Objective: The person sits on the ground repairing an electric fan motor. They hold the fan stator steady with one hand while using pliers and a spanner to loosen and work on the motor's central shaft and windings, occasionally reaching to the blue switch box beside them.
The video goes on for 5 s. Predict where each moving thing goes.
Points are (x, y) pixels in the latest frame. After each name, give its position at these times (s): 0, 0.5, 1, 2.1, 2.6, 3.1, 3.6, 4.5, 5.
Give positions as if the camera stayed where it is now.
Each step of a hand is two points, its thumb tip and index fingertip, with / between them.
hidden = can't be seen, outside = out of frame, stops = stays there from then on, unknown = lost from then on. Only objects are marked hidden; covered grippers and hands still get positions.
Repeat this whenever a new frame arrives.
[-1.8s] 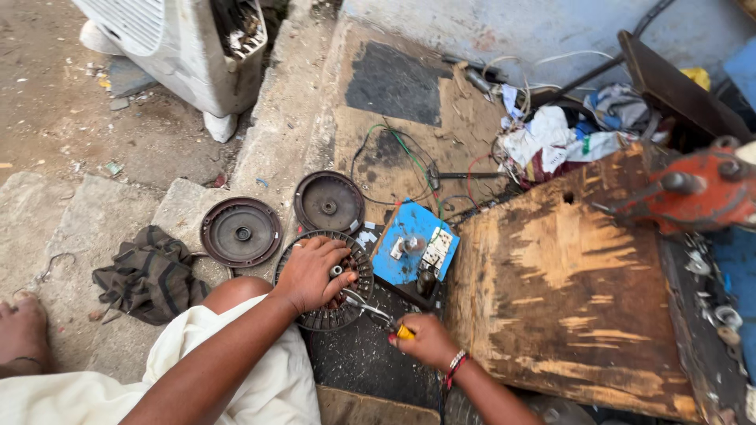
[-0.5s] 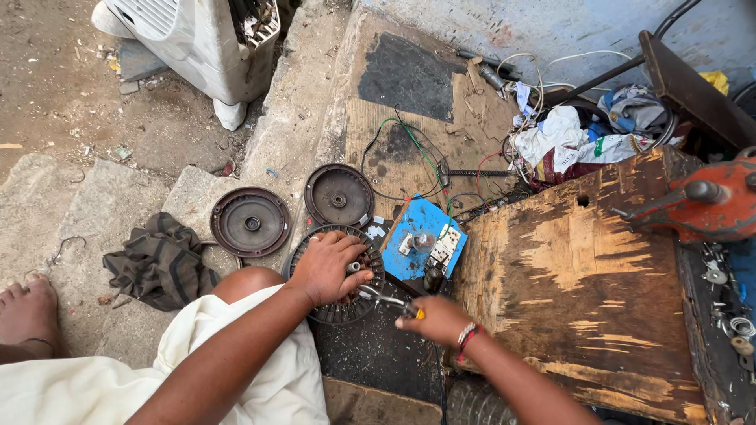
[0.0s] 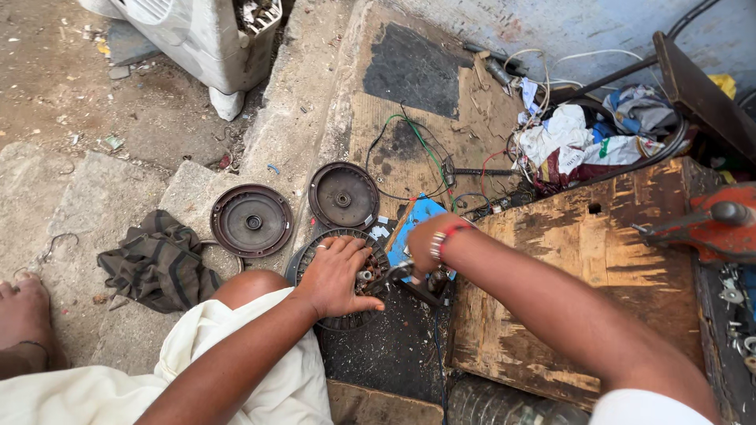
metal snips with yellow and red handles: (402, 272) (409, 285) (403, 316) (411, 309) (400, 316) (404, 307) (407, 307) (399, 263) (406, 317)
left hand: (382, 310)/(366, 245) (378, 311)/(369, 242) (370, 310)/(365, 244) stops
right hand: (417, 286)/(427, 261) (424, 306)/(437, 274) (390, 335)/(409, 326) (416, 336)/(428, 317) (401, 340)/(416, 345) (407, 328)/(418, 333) (406, 330)/(437, 332) (418, 277)/(423, 249) (407, 344)/(426, 337)

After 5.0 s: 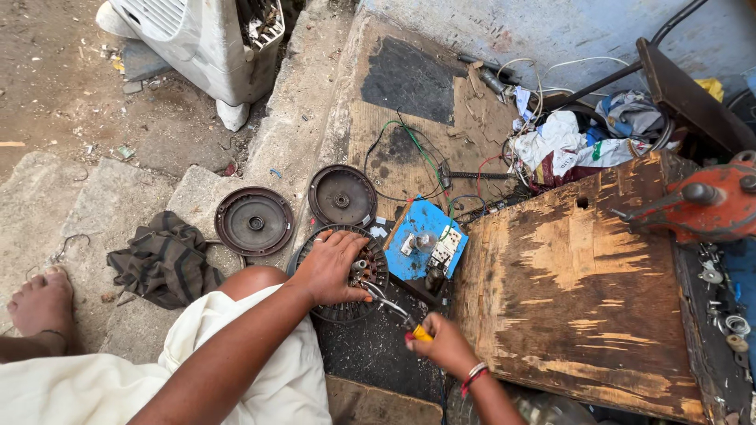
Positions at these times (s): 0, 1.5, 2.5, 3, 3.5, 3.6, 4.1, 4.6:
metal snips with yellow and red handles: (404, 316) (409, 292) (401, 317) (396, 319) (396, 322) (396, 321) (405, 314) (409, 306)
right hand: (405, 343)/(424, 336) (413, 313)/(435, 298) (397, 343)/(422, 334) (398, 343)/(420, 352) (402, 346)/(400, 341) (402, 342)/(402, 340) (414, 337)/(429, 340) (415, 329)/(430, 327)

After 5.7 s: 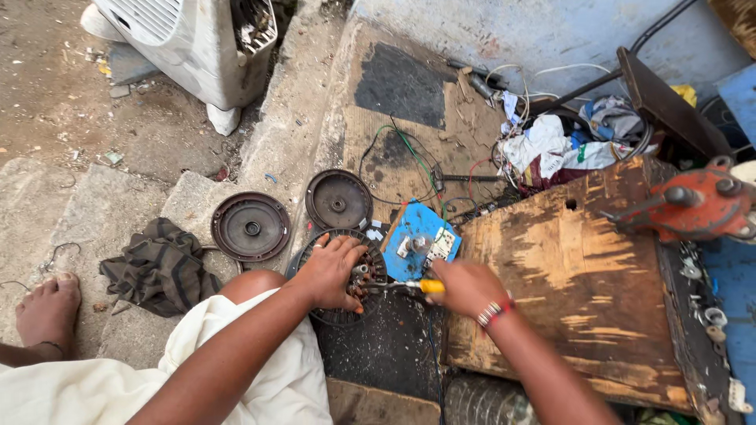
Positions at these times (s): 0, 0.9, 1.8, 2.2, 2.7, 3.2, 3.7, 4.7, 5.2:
metal snips with yellow and red handles: (409, 286) (396, 317) (397, 311) (405, 303) (401, 278) (400, 272) (398, 310) (401, 282) (399, 306)
right hand: (430, 299)/(441, 278) (396, 337)/(413, 342) (394, 330)/(412, 323) (400, 321)/(424, 322) (411, 294)/(433, 272) (408, 287)/(426, 265) (388, 321)/(410, 324) (412, 301)/(423, 275) (400, 327)/(423, 323)

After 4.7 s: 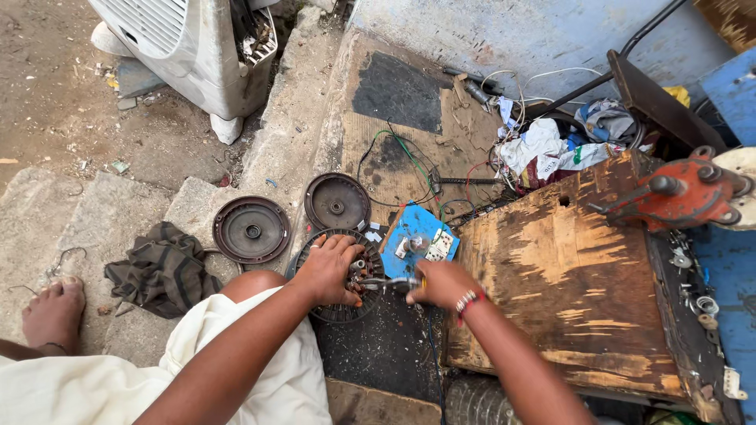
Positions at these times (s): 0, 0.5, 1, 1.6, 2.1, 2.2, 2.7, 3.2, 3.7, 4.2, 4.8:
metal snips with yellow and red handles: (399, 283) (398, 308) (397, 313) (398, 306) (394, 305) (393, 306) (381, 315) (384, 313) (398, 296) (400, 277) (407, 285)
right hand: (410, 302)/(421, 276) (399, 329)/(422, 325) (397, 333)/(407, 340) (409, 325)/(405, 314) (400, 327)/(401, 311) (399, 329)/(398, 315) (373, 331)/(387, 333) (381, 330)/(396, 334) (402, 316)/(420, 306) (413, 282)/(424, 268) (420, 305)/(428, 295)

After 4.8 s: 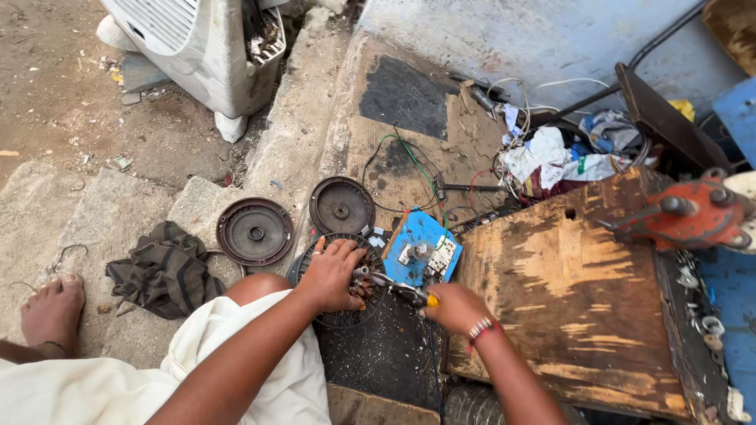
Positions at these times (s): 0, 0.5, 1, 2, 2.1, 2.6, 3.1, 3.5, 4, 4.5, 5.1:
metal snips with yellow and red handles: (408, 292) (402, 326) (402, 316) (398, 308) (399, 310) (390, 317) (392, 313) (386, 318) stops
left hand: (362, 309)/(364, 247) (367, 281)/(352, 233) (360, 272)/(367, 249) (352, 286)/(357, 241) (353, 287)/(357, 241) (345, 288)/(355, 246) (344, 288)/(354, 248) (349, 285)/(357, 247) (345, 285)/(353, 246) (345, 275)/(357, 240) (342, 277)/(353, 241)
right hand: (420, 313)/(428, 302) (396, 343)/(405, 343) (405, 337)/(413, 325) (401, 330)/(411, 322) (403, 328)/(411, 316) (390, 336)/(398, 328) (395, 334)/(402, 321) (386, 340)/(396, 325) (390, 330)/(398, 315) (395, 342)/(397, 317) (401, 344)/(390, 329)

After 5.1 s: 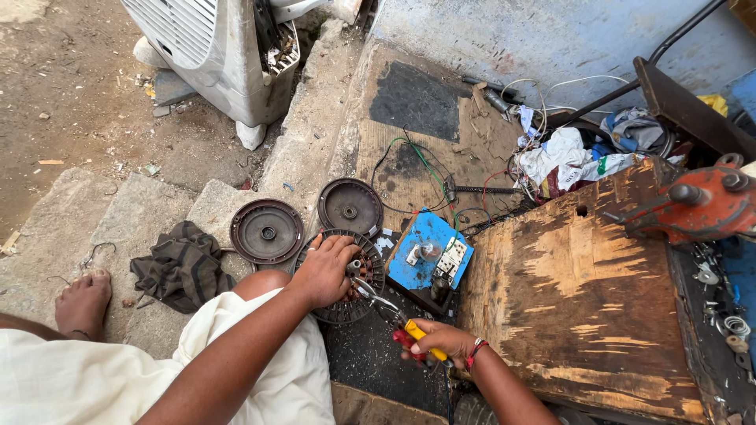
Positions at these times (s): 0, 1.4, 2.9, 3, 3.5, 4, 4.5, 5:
metal snips with yellow and red handles: (395, 316) (410, 288) (405, 277) (408, 292) (414, 335) (410, 330) stops
left hand: (349, 278)/(361, 242) (363, 310)/(367, 249) (369, 316)/(377, 252) (371, 316)/(377, 251) (363, 312)/(372, 246) (362, 308)/(365, 239) stops
right hand: (410, 347)/(400, 333) (427, 307)/(440, 295) (417, 289)/(436, 274) (420, 307)/(442, 303) (418, 355)/(422, 366) (414, 351)/(425, 350) (419, 350)/(429, 348) (420, 348)/(430, 345)

